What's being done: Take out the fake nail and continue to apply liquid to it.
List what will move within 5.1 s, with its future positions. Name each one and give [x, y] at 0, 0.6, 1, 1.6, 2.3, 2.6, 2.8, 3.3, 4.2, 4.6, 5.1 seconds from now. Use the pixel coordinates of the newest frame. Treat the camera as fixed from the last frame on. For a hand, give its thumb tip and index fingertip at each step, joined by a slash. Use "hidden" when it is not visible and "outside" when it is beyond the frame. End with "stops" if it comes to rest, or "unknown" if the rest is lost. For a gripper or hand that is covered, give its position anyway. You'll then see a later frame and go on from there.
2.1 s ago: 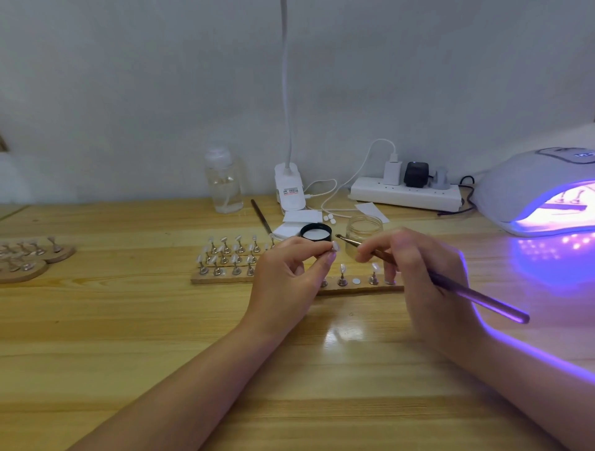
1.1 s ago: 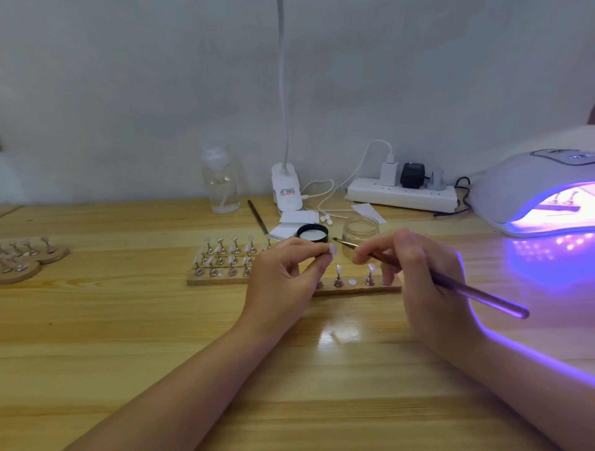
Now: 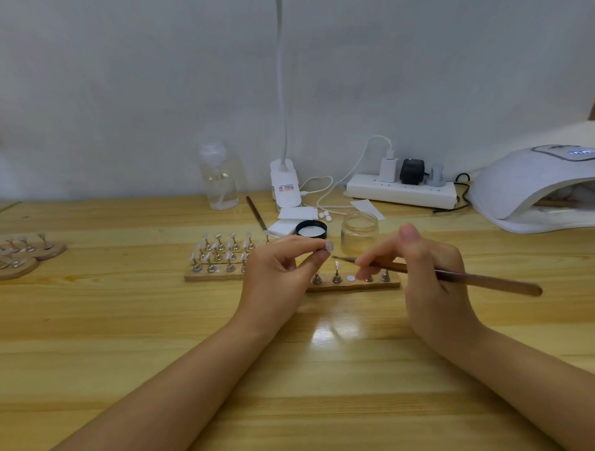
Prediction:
brown-handled nail brush: [437, 274] [443, 268] [445, 264] [432, 278] [435, 274] [437, 278] [425, 274] [439, 276] [432, 285] [420, 279] [428, 286]
left hand: [329, 252]/[337, 237] [332, 248]/[338, 239] [332, 254]/[335, 248] [332, 254]/[333, 252] [332, 254]/[332, 248] [333, 253]/[333, 249] [333, 254]/[335, 250] [333, 254]/[334, 252] [330, 253]/[332, 251] [331, 252]/[331, 250] [329, 250]/[331, 246]
right hand: [401, 226]/[355, 257] [412, 222]/[361, 258] [416, 219]/[365, 254] [395, 229]/[353, 257] [402, 226]/[355, 255] [401, 228]/[354, 262] [394, 228]/[352, 259] [404, 228]/[357, 261] [391, 235]/[352, 272] [388, 234]/[349, 257] [389, 235]/[349, 263]

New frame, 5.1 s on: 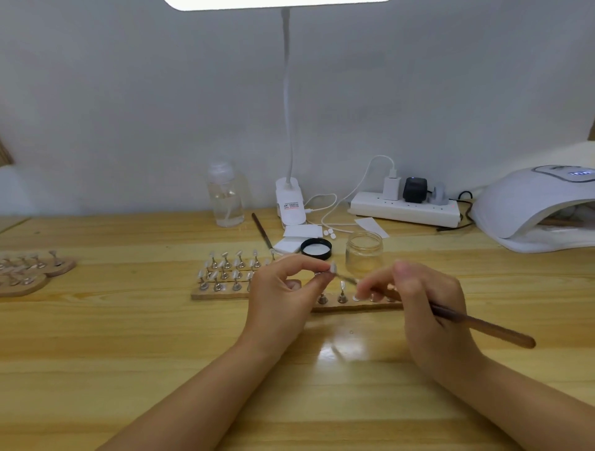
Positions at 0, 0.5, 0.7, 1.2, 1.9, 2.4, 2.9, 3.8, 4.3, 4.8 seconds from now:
brown-handled nail brush: [434, 310] [427, 300] [427, 298] [437, 302] [436, 299] [428, 302] [433, 303] [395, 304] [399, 302] [418, 298]
fake nail on metal stand: [332, 269] [332, 269] [332, 270] [333, 271] [332, 268] [330, 266] [332, 267] [350, 276] [360, 289] [355, 288]
left hand: [335, 270]/[336, 267] [335, 268]/[337, 265] [335, 268]/[336, 266] [337, 269]/[339, 267] [339, 267]/[338, 263] [333, 266]/[336, 262] [333, 265]/[338, 262] [354, 284]/[358, 272] [362, 305]/[339, 237] [347, 302]/[339, 249]
right hand: [394, 259]/[355, 285] [393, 254]/[355, 282] [396, 255]/[353, 276] [402, 256]/[357, 288] [404, 254]/[357, 282] [398, 256]/[354, 272] [398, 257]/[357, 291] [342, 280]/[344, 261] [349, 291]/[349, 274] [369, 289]/[368, 277]

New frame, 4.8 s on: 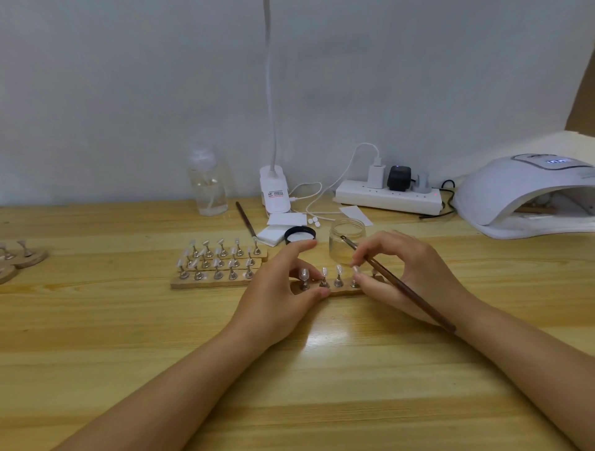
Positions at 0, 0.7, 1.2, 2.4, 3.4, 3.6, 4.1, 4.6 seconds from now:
brown-handled nail brush: [398, 283] [379, 297] [441, 206] [422, 175] [410, 289] [417, 295] [404, 287] [425, 292]
fake nail on metal stand: [355, 276] [339, 263] [321, 251] stops
left hand: [329, 289]/[322, 236] [347, 274]/[344, 256] [324, 258]/[330, 249] [323, 259]/[329, 250] [319, 259]/[327, 249] stops
right hand: [350, 275]/[350, 263] [330, 266]/[333, 251] [405, 170]/[370, 188] [396, 148]/[395, 185] [371, 236]/[339, 257] [371, 240]/[344, 268] [369, 238]/[339, 256] [380, 240]/[346, 271]

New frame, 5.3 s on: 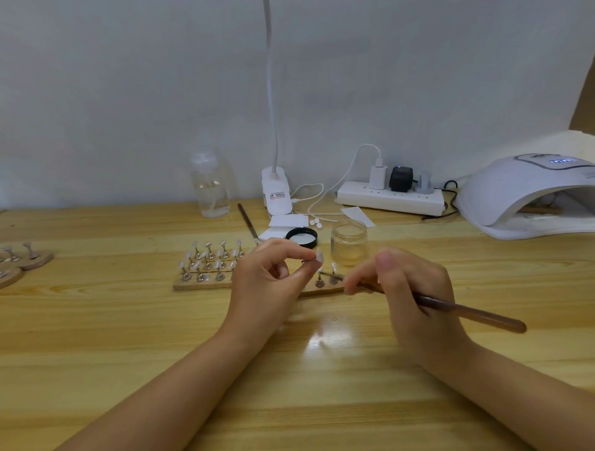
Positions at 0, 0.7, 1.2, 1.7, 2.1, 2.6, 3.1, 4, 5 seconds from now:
brown-handled nail brush: [422, 299] [420, 296] [411, 294] [410, 292] [404, 292] [418, 296] [412, 292] [417, 288] [408, 293]
right hand: [376, 248]/[343, 275] [382, 241]/[346, 266] [372, 247]/[340, 274] [377, 242]/[340, 262] [374, 245]/[337, 268] [380, 244]/[344, 271] [376, 245]/[339, 273] [382, 243]/[344, 268] [376, 247]/[337, 261]

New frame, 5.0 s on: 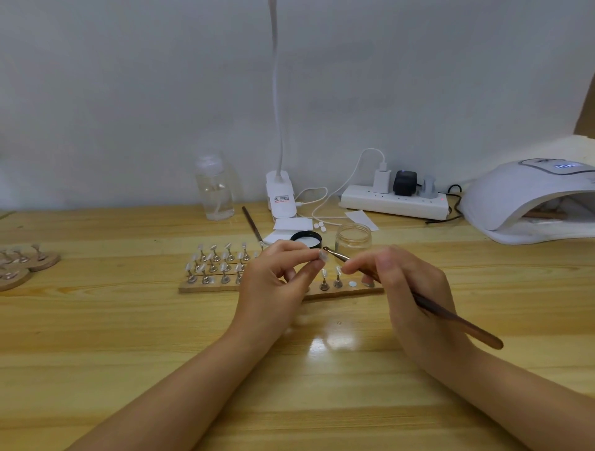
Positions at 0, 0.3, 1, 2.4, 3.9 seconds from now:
right hand: [382, 251]/[343, 265] [383, 249]/[346, 266] [378, 250]/[344, 268] [376, 252]/[340, 273] [394, 248]/[355, 270]

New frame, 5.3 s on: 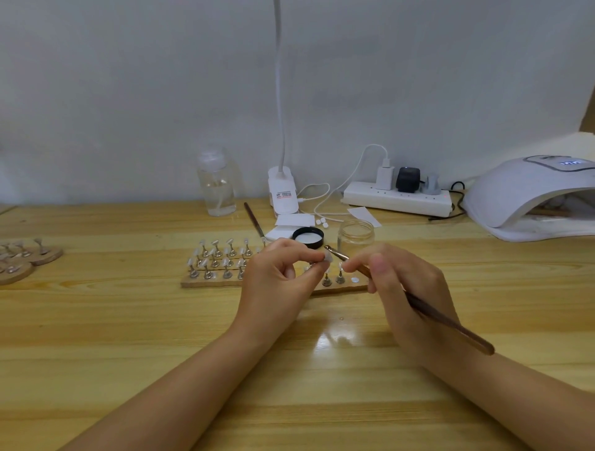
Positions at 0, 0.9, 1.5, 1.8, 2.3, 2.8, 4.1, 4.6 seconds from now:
brown-handled nail brush: [409, 299] [428, 303] [427, 299] [428, 298] [410, 300] [419, 299] [422, 303] [409, 296]
right hand: [375, 249]/[339, 267] [386, 250]/[348, 279] [389, 247]/[353, 278] [386, 249]/[349, 280] [364, 257]/[346, 265] [381, 250]/[350, 277] [381, 252]/[352, 283] [375, 249]/[346, 271]

